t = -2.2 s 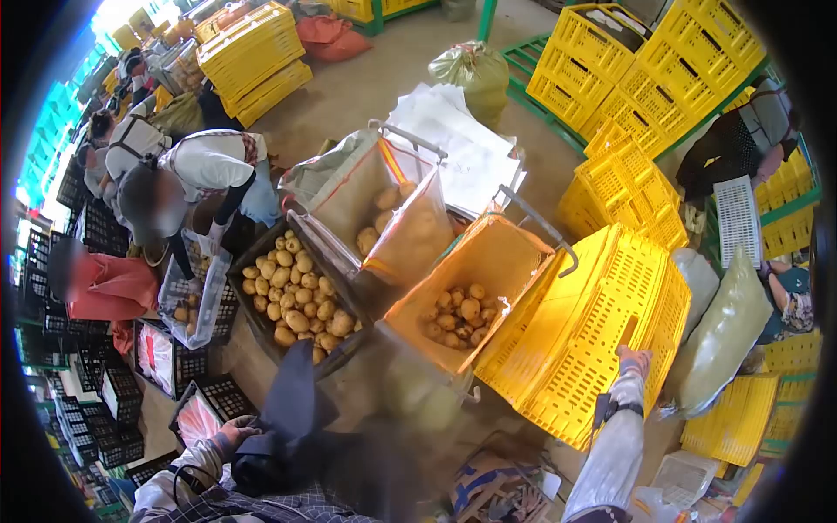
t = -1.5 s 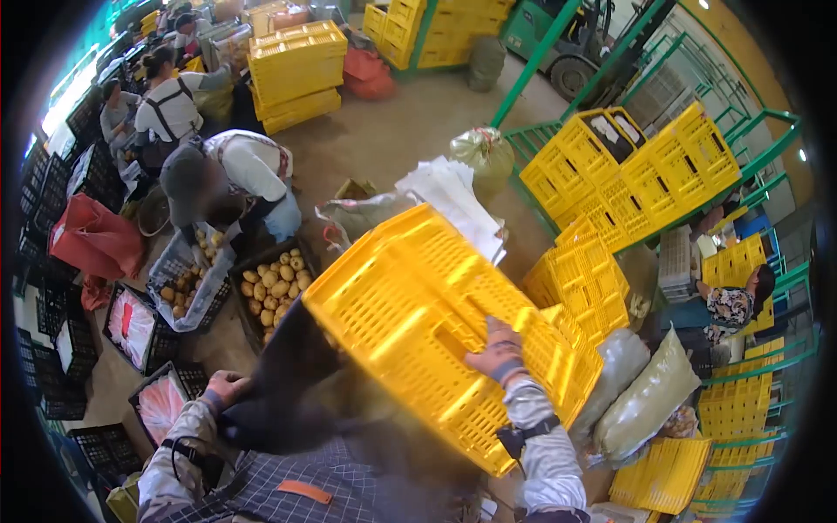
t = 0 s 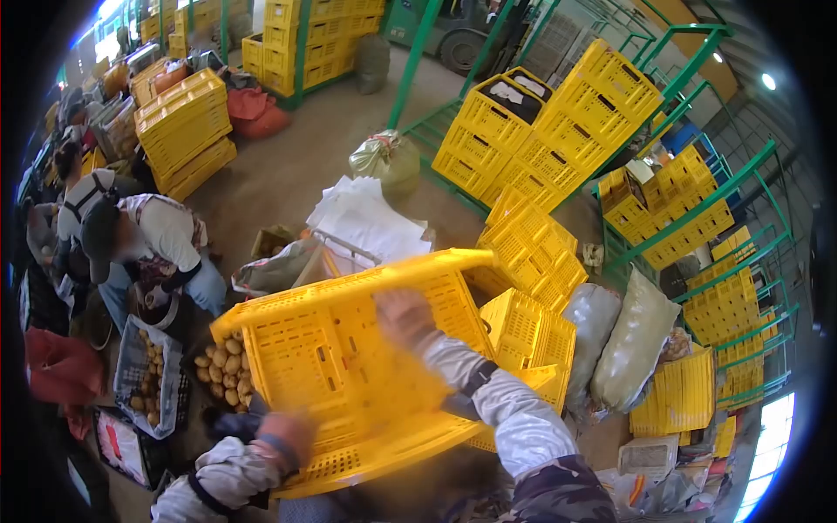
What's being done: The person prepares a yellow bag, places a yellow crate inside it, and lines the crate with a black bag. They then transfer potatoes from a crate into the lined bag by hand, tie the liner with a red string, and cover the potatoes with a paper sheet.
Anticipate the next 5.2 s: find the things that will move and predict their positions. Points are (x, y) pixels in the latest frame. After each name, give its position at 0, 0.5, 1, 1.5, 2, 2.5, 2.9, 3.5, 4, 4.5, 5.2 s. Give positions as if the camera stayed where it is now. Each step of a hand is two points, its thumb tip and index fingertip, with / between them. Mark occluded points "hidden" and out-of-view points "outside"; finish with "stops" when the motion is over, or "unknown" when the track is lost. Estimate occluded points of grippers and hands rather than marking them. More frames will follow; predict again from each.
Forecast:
yellow folding crate: (373, 373) (361, 356) (357, 345) (363, 351) (364, 352) (388, 402) stops
black mesh liner bag: (242, 425) (237, 440) (256, 390) (267, 394) (216, 478) (100, 461) hidden (417, 469) (409, 507) (419, 432) (381, 436)
left hand: (310, 434)/(311, 426) (262, 372)/(261, 364) (358, 403)/(358, 394) (363, 400)/(361, 395) (239, 416)/(242, 408) unknown
right hand: (381, 314)/(377, 293) (368, 289)/(369, 251) (366, 299)/(353, 259) (398, 370)/(404, 368) (490, 327)/(486, 306) (284, 497)/(262, 423) (351, 476)/(348, 399) (662, 415)/(654, 356) (452, 478)/(471, 421) (479, 329)/(516, 286) (421, 403)/(415, 397)

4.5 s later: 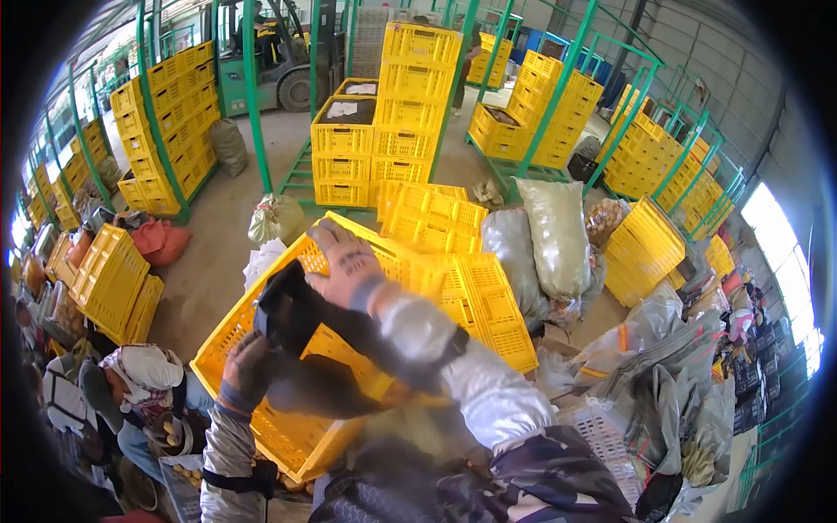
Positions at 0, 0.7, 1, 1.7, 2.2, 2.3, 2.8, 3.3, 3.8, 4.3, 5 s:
yellow folding crate: (307, 360) (307, 360) (307, 360) (307, 360) (307, 360) (307, 360) (307, 360) (307, 360) (307, 360) (316, 351) (318, 335)
black mesh liner bag: (314, 340) (312, 365) (319, 368) (312, 354) (299, 381) (294, 381) (287, 367) (289, 371) (278, 328) (292, 335) (291, 311)
left hand: (260, 339)/(270, 341) (293, 355)/(303, 357) (306, 355)/(309, 356) (149, 362)/(154, 354) (163, 365)/(167, 364) (167, 355)/(170, 354) (147, 337)/(149, 336) (231, 436)/(238, 434) (167, 386)/(168, 388) (189, 367)/(187, 370) (255, 421)/(247, 409)
right hand: (307, 269)/(319, 240) (323, 334)/(320, 334) (325, 347)/(321, 343) (487, 302)/(469, 296) (404, 355)/(418, 319) (353, 343)/(364, 299) (351, 309)/(357, 282) (300, 302)/(293, 294) (357, 212)/(365, 198) (336, 214)/(342, 212) (401, 262)/(388, 248)

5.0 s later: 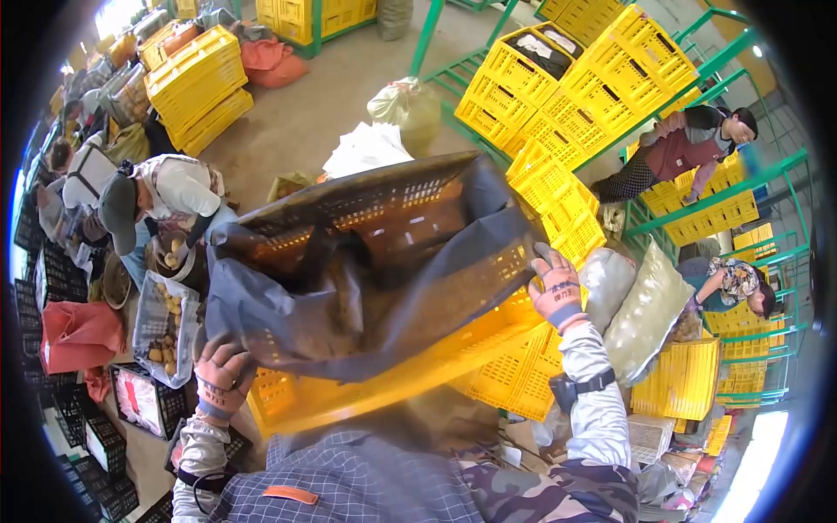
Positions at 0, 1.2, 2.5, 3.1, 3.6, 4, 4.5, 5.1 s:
yellow folding crate: (386, 301) (378, 305) (349, 285) (493, 266) (577, 315) (551, 345) (483, 410) (483, 410)
black mesh liner bag: (373, 268) (377, 292) (356, 284) (489, 269) (577, 315) (551, 345) (491, 410) (491, 410)
left hand: (251, 374)/(248, 357) (283, 453)/(280, 449) (244, 408)/(233, 387) (247, 320)/(228, 277) (267, 372)/(266, 363) (229, 434)/(229, 434) (274, 491)/(271, 489) outside
right hand: (533, 285)/(532, 259) (556, 331)/(550, 321) (353, 186)/(346, 151) (648, 265)/(663, 236) (649, 343)/(650, 342) (613, 342)/(626, 341) (305, 394)/(308, 391) (328, 511)/(331, 503)

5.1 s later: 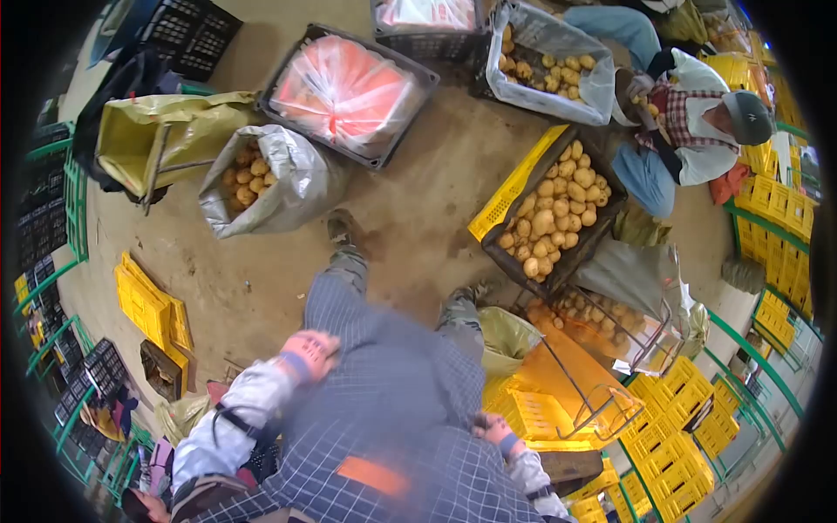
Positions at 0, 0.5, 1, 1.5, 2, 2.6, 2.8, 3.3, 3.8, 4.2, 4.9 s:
small yellow-green woven sack: (504, 340) (504, 340) (504, 340) (493, 342) (514, 390) (484, 341) (484, 341) (484, 341) hidden hidden hidden
small wooden stool: hidden (418, 294) (403, 305) hidden hidden hidden hidden hidden hidden hidden hidden
black crate of bagged potatoes: (348, 95) (348, 95) (348, 95) (348, 95) (348, 95) (348, 95) (348, 95) (348, 95) (363, 109) (347, 88) (381, 114)
translucent plastic bag over red paper: (345, 92) (345, 92) (345, 92) (345, 92) (345, 92) (345, 92) (345, 92) (345, 92) (355, 102) (342, 88) (373, 115)
wooden-handled knife: hidden hidden hidden hidden hidden hidden hidden (527, 313) (525, 297) (527, 289) (535, 260)
red string: (337, 115) (337, 115) hidden hidden hidden hidden hidden hidden (338, 118) (325, 108) (342, 140)
left hand: (336, 363)/(333, 349) (409, 290)/(402, 286) (408, 312)/(398, 314) (401, 260)/(399, 257) (409, 196)/(407, 188) (422, 260)/(420, 251) (414, 258)/(411, 247) (411, 253)/(409, 240) (414, 169)/(406, 149) (426, 104)/(409, 97) (440, 161)/(430, 150)
right hand: (471, 427)/(471, 416) (476, 417)/(470, 414) (478, 367)/(472, 365) (467, 348)/(465, 350) (514, 414)/(520, 416) (506, 344)/(520, 343) (515, 328)/(527, 325) (508, 305)/(518, 308) (519, 300)/(518, 304) (561, 291)/(562, 286) (526, 276)/(528, 267)

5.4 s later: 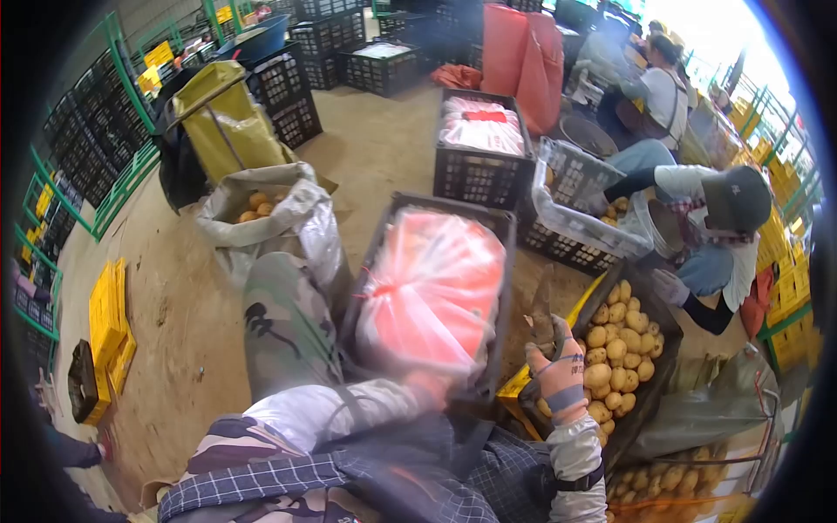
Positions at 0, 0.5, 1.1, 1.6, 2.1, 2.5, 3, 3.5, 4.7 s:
black crate of bagged potatoes: (432, 298) (437, 284) (437, 284) (437, 284) (437, 284) (442, 285) (452, 296) (483, 309) (477, 321)
translucent plastic bag over red paper: (432, 290) (431, 286) (431, 286) (431, 286) (431, 286) (437, 293) (443, 300) (475, 311) (459, 323)
wooden-handled knife: (543, 320) (477, 349) hidden hidden hidden hidden (479, 386) stops
left hand: (445, 403)/(444, 386) (244, 195)/(243, 182) (258, 281)/(264, 283) (275, 296)/(276, 296) (270, 333)/(270, 326) (195, 255)/(193, 240) (382, 289)/(371, 283) (432, 292)/(419, 277) (386, 362)/(387, 337)
right hand: (530, 350)/(547, 319) (470, 373)/(485, 357) (346, 247)/(348, 251) (349, 233)/(351, 235) (382, 215)/(384, 202) (501, 280)/(516, 270) (513, 301)/(517, 287) (543, 328)/(566, 328) (521, 330)/(527, 324)

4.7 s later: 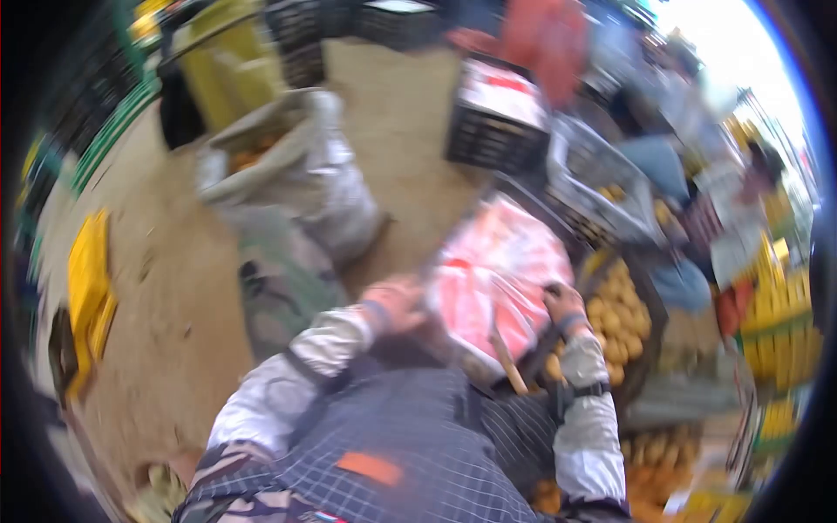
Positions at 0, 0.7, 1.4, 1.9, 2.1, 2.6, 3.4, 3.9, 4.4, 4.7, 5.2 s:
translucent plastic bag over red paper: (497, 281) (511, 273) (501, 259) (488, 247) (483, 239) (478, 219) (453, 220) (417, 256) (401, 258) (404, 292) (457, 302)
red string: (460, 265) (460, 265) (448, 197) (415, 181) (408, 181) (412, 175) (401, 184) (394, 179) hidden hidden hidden
left hand: (421, 317)/(420, 291) (452, 254)/(457, 244) (429, 166)/(435, 174) (366, 130)/(375, 136) (355, 127)/(364, 133) (363, 127)/(369, 138) (355, 117)/(362, 124) (345, 109)/(346, 118) (478, 315)/(486, 294) (450, 364)/(453, 352) (431, 376)/(434, 364)
right hand: (546, 293)/(550, 287) (503, 300)/(504, 296) (460, 277)/(471, 278) (494, 283)/(494, 284) (493, 286)/(493, 287) (482, 227)/(492, 226) (569, 141)/(581, 136) (460, 277)/(465, 256) (473, 346)/(480, 336) (479, 361)/(483, 356) (538, 304)/(546, 282)

